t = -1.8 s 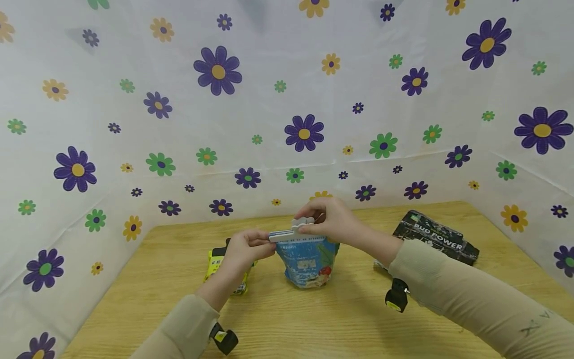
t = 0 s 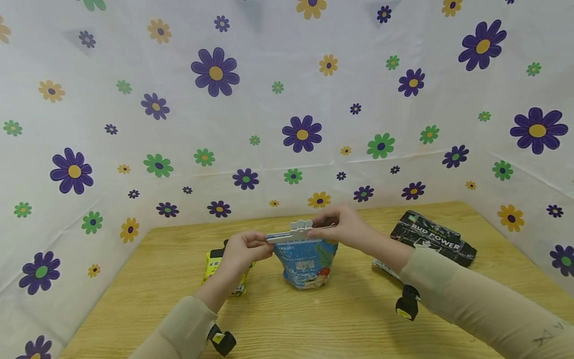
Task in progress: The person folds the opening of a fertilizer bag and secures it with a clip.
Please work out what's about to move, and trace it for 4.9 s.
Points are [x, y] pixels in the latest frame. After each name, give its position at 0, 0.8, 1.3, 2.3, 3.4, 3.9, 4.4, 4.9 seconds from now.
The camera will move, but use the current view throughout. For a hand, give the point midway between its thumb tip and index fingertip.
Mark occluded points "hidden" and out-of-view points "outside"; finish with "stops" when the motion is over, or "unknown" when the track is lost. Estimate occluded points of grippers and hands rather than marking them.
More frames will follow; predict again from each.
right hand: [299, 228] [308, 227] [312, 230] [319, 237] stops

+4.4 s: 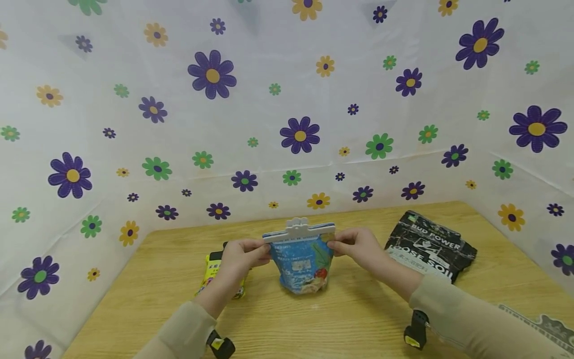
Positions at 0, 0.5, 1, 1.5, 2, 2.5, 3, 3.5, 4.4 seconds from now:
white bag clip: [298, 231] [300, 230] [299, 226] [301, 225] [301, 229] [301, 234] [301, 241] stops
left hand: [262, 243] [262, 243] [263, 242] [265, 242] [266, 246] [268, 250] [268, 257] stops
right hand: [317, 240] [316, 242] [314, 239] [314, 240] [314, 245] [314, 249] stops

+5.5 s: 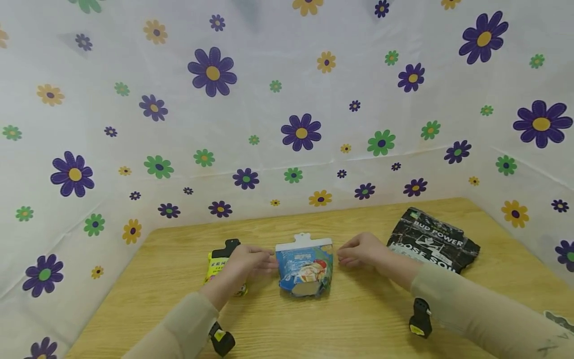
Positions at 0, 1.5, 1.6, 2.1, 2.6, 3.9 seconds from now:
left hand: [264, 249] [299, 236] [302, 236] [312, 236] [322, 237] [347, 240]
right hand: [327, 249] [358, 244] [360, 244] [370, 244] [377, 244] [405, 250]

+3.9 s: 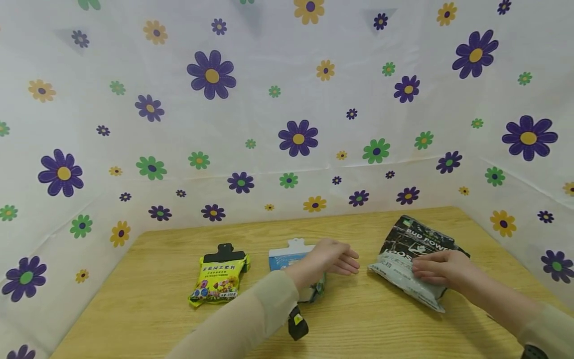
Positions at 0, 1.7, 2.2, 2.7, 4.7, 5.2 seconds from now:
left hand: [342, 246] [355, 255] [354, 254] [357, 254] [368, 260] [367, 258]

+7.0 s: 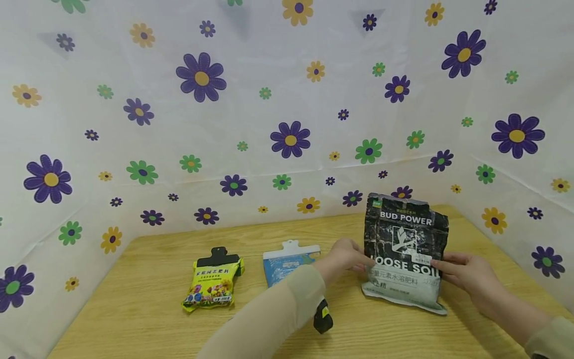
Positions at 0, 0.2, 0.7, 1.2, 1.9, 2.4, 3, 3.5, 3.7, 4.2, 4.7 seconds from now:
black Bud Power fertilizer bag: [404, 253] [404, 252] [401, 248] [399, 245] [396, 243] [397, 244] [398, 246] [400, 248] stops
left hand: [357, 258] [357, 258] [351, 256] [350, 255] [353, 258] [353, 259] [353, 260] [352, 261] [353, 256] [356, 252] [361, 242]
right hand: [420, 253] [418, 251] [416, 246] [413, 242] [405, 240] [402, 242] [404, 242] [411, 234] [414, 231] [418, 226] [419, 221]

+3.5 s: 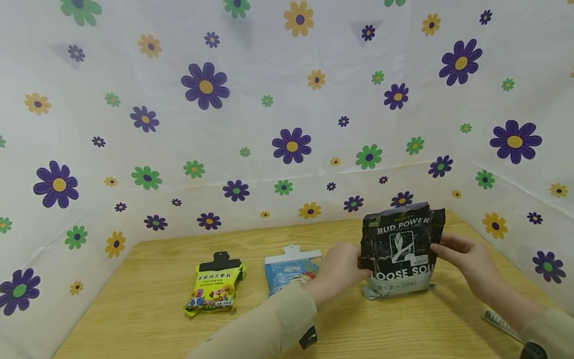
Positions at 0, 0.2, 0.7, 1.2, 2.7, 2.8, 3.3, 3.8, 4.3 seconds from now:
left hand: [353, 265] [354, 261] [356, 256] [361, 246] [360, 231] [361, 229] [355, 231] stops
right hand: [412, 238] [414, 235] [418, 231] [419, 225] [420, 215] stops

